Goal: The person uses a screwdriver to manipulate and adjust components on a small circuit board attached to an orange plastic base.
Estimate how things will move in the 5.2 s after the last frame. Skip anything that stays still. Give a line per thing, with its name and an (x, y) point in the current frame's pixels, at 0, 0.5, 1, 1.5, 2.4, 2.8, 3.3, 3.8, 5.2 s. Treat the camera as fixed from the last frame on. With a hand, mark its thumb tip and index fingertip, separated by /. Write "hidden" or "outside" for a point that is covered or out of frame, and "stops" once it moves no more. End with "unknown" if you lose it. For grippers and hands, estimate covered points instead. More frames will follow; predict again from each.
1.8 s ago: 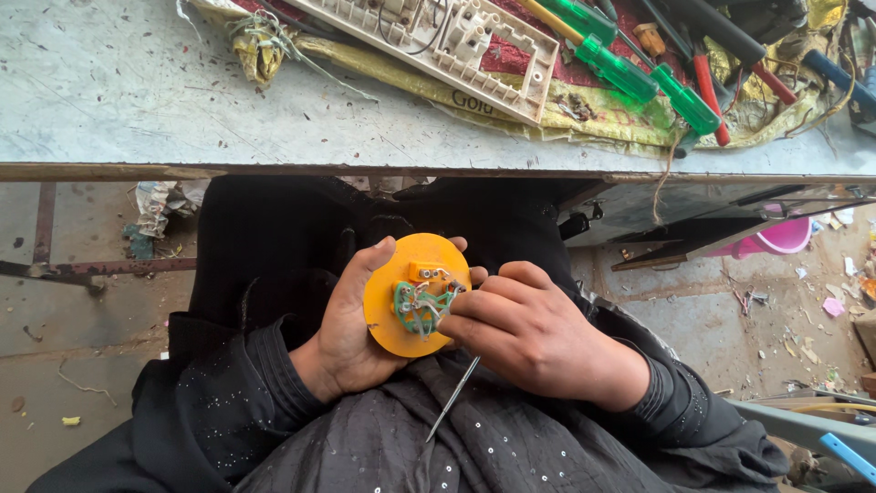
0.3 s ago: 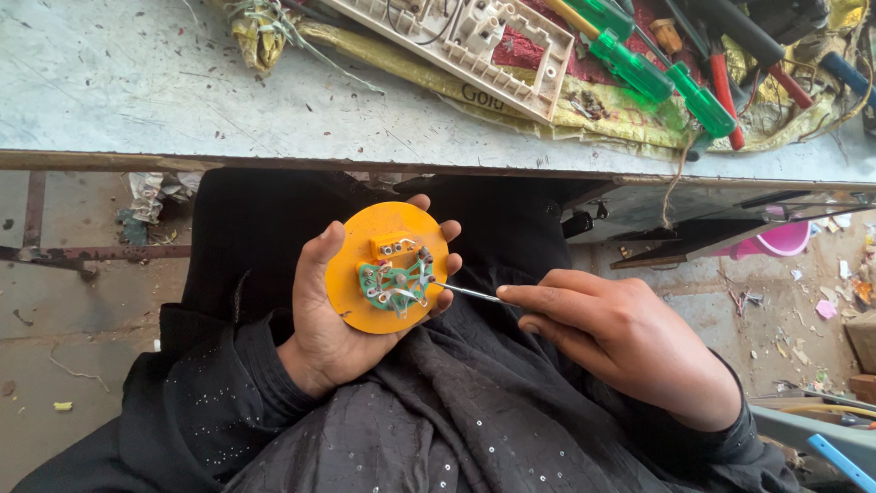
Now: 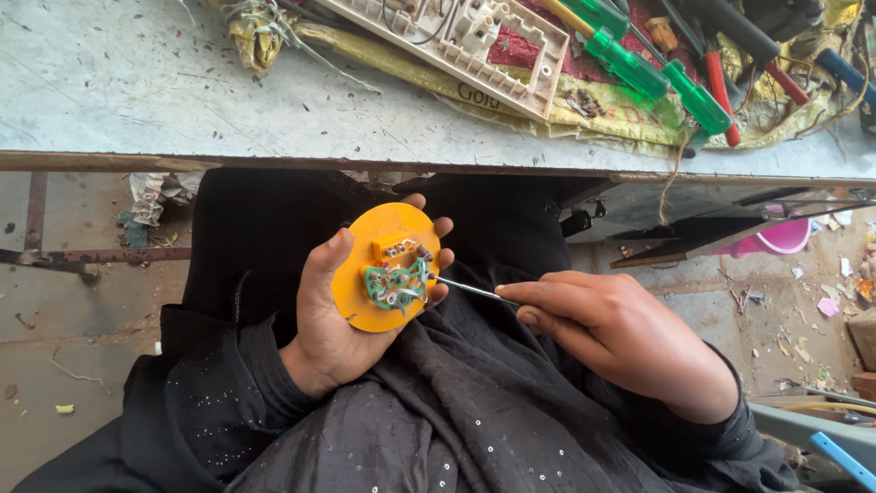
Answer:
orange round plastic base with green circuit board: (386, 267) (400, 283) (404, 284) (408, 289) (417, 301) (400, 283) (397, 286) (393, 283) (402, 299)
small green-handled screwdriver: (506, 300) (483, 308) (499, 310) (460, 303) (480, 279) (516, 302) (503, 311) (516, 315) (460, 364)
short wire with small component: (416, 248) (424, 256) (431, 264) (437, 271) (441, 279) (417, 254) (416, 257) (409, 254) (430, 272)
left hand: (336, 229)/(417, 203) (381, 243)/(428, 233) (378, 229)/(444, 240) (374, 226)/(454, 241) (395, 254)/(456, 246) (371, 248)/(426, 216) (374, 252)/(426, 218) (368, 255)/(418, 214) (373, 262)/(436, 226)
right hand: (526, 324)/(503, 291) (504, 337)/(490, 306) (540, 338)/(501, 302) (471, 317)/(465, 295) (491, 308)/(471, 267) (551, 332)/(512, 291) (541, 337)/(501, 305) (534, 331)/(502, 301) (454, 333)/(443, 311)

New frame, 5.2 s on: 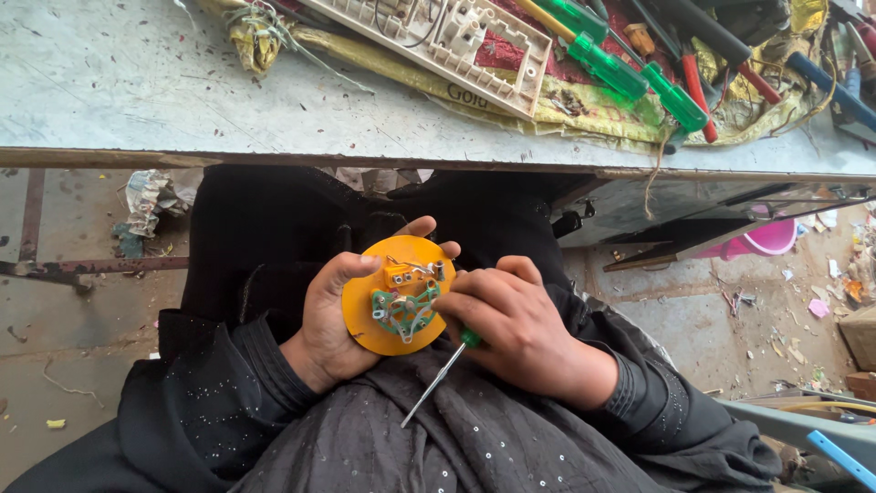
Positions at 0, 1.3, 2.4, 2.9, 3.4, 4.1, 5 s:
orange round plastic base with green circuit board: (398, 294) (404, 296) (404, 297) (403, 299) (402, 299) (386, 262) (391, 277)
small green-handled screwdriver: (454, 357) (453, 353) (451, 351) (446, 361) (448, 357) (602, 130) (440, 329)
short wire with small component: (426, 268) (431, 271) (430, 272) (432, 274) (430, 274) (409, 235) (415, 252)
left hand: (371, 258)/(430, 224) (379, 258)/(440, 234) (384, 257)/(443, 237) (383, 258)/(439, 238) (381, 257)/(437, 238) (343, 222)/(406, 193) (362, 238)/(418, 213)
right hand: (448, 328)/(438, 306) (469, 329)/(438, 308) (450, 335)/(436, 302) (459, 340)/(434, 314) (462, 334)/(437, 303) (595, 133)/(595, 93) (431, 300)/(429, 279)

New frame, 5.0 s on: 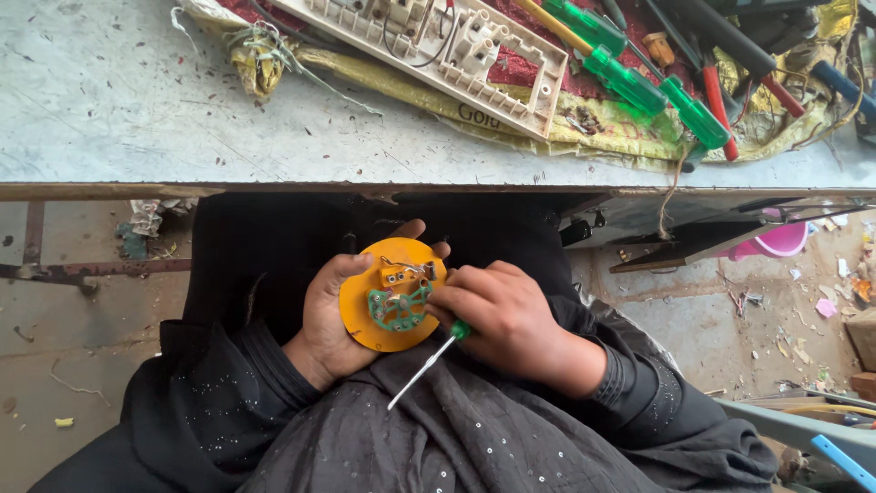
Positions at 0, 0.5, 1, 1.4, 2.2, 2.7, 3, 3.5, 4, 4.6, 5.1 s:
orange round plastic base with green circuit board: (393, 294) (330, 316) (255, 328) (248, 310) (253, 301) (261, 309) (262, 310) (268, 311) (268, 328) (287, 363) (283, 373)
small green-handled screwdriver: (443, 348) (453, 327) (361, 257) hidden hidden hidden hidden hidden hidden (374, 207) hidden
short wire with small component: (418, 268) (344, 281) (275, 292) (263, 276) (276, 262) (288, 280) (288, 279) (294, 282) (296, 295) (318, 325) (317, 334)
left hand: (364, 257)/(421, 227) (280, 282)/(348, 242) (197, 301)/(255, 261) (192, 284)/(247, 250) (189, 284)/(252, 244) (196, 284)/(266, 248) (201, 285)/(267, 250) (209, 284)/(273, 252) (205, 303)/(271, 260) (219, 341)/(285, 284) (217, 350)/(289, 291)
right hand: (435, 317)/(433, 296) (444, 302)/(436, 284) (383, 257)/(364, 240) (370, 282)/(357, 269) (373, 288)/(359, 279) (374, 286)/(360, 281) (375, 287)/(362, 284) (353, 281)/(342, 279) (337, 276)/(330, 274) (390, 186)/(380, 164) (424, 127)/(429, 101)

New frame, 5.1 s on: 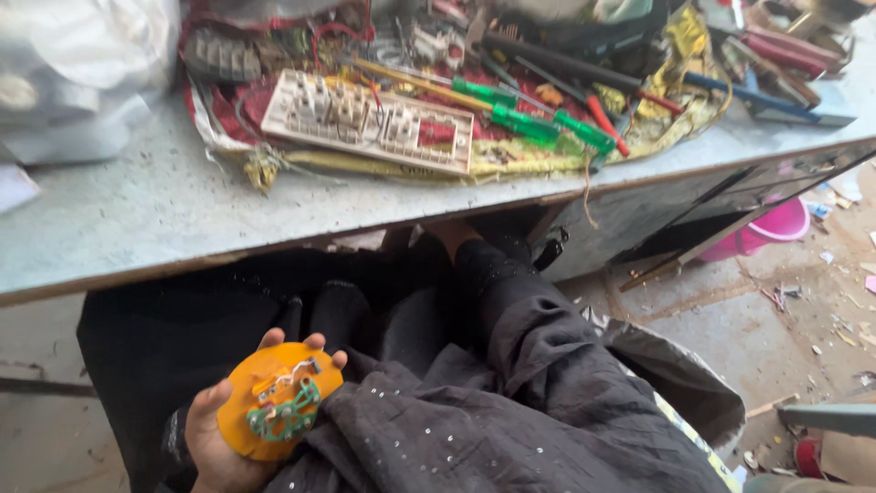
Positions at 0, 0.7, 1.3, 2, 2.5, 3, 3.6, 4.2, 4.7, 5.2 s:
orange round plastic base with green circuit board: (279, 401) (273, 389) (274, 361) (292, 347) (346, 314) (374, 315) (317, 290) (337, 294) (344, 297) (346, 299)
small green-handled screwdriver: hidden hidden hidden (465, 209) (479, 226) (430, 244) (546, 126) (419, 276) (400, 296) (397, 327)
short wire with small component: (305, 366) (297, 355) (297, 331) (313, 316) (367, 288) hidden hidden hidden hidden hidden
left hand: (222, 384)/(280, 335) (220, 373)/(272, 331) (223, 337)/(277, 303) (245, 316)/(298, 288) (304, 278)/(360, 251) (341, 276)/(395, 257) (269, 255)/(331, 228) (277, 247)/(352, 234) (285, 259)/(360, 233) (308, 267)/(364, 236)
right hand: (399, 195)/(398, 174) (402, 195)/(401, 176) (400, 211)/(398, 195) (471, 218)/(457, 198) (457, 231)/(463, 210) (415, 254)/(410, 244) (522, 136)/(522, 123) (404, 294)/(388, 259) (394, 305)/(384, 285) (378, 315)/(363, 289)

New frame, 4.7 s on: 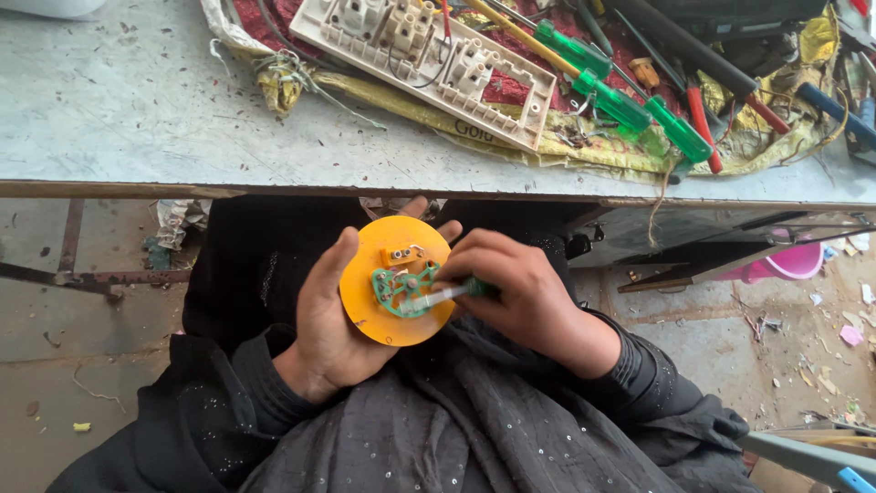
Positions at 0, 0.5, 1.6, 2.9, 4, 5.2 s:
orange round plastic base with green circuit board: (397, 281) (401, 284) (423, 305) (381, 351) (386, 361) (392, 356)
small green-handled screwdriver: (458, 290) (457, 330) (519, 243) (519, 234) (496, 262) (685, 166)
short wire with small component: hidden hidden (454, 273) (440, 258) (440, 279) (644, 133)
left hand: (339, 224)/(423, 204) (369, 242)/(427, 210) (408, 261)/(460, 249) (413, 256)/(428, 283) (426, 275)/(439, 298) (380, 251)/(458, 287)
right hand: (447, 298)/(444, 274) (433, 309)/(425, 279) (470, 264)/(462, 259) (467, 258)/(465, 249) (459, 285)/(456, 274) (655, 136)/(661, 128)

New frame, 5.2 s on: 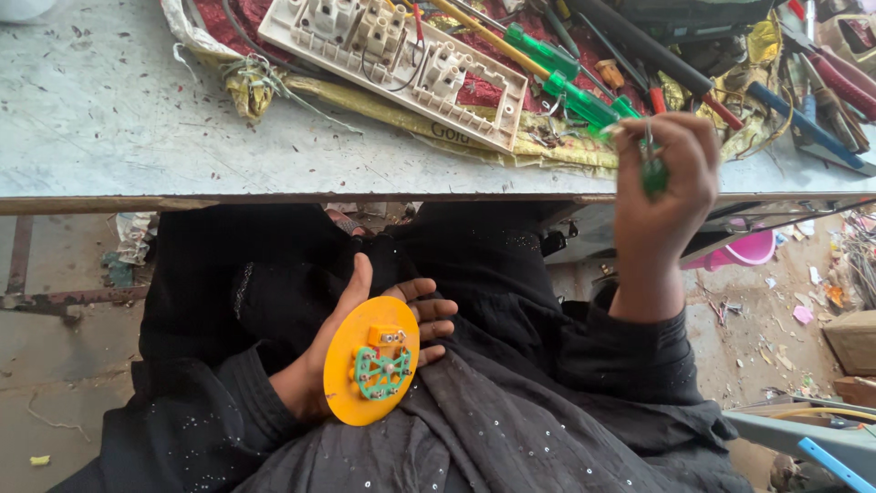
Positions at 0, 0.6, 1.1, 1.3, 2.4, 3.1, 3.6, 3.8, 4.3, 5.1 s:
orange round plastic base with green circuit board: (371, 360) (372, 333) (368, 301) (371, 307) (401, 315) (382, 335) (365, 368) stops
small green-handled screwdriver: (652, 162) (632, 144) (486, 276) (486, 276) (580, 173) (611, 143) (488, 258) (481, 266) (470, 286) (467, 295)
short white wire piece: hidden hidden (400, 275) (411, 285) hidden hidden (436, 270) (424, 278) stops
left hand: (355, 255)/(436, 288) (338, 269)/(418, 281) (285, 225)/(414, 221) (300, 235)/(424, 222) (367, 263)/(439, 245) (336, 238)/(414, 280) (401, 273)/(433, 265) (402, 277)/(429, 264) (399, 277)/(420, 270) (399, 277)/(418, 270)
right hand: (622, 133)/(628, 124) (631, 173)/(628, 141) (529, 300)/(489, 261) (526, 301)/(490, 263) (557, 167)/(561, 154) (606, 145)/(602, 132) (459, 276)/(458, 256) (443, 286)/(441, 264) (440, 298)/(439, 273) (442, 301)/(457, 286)

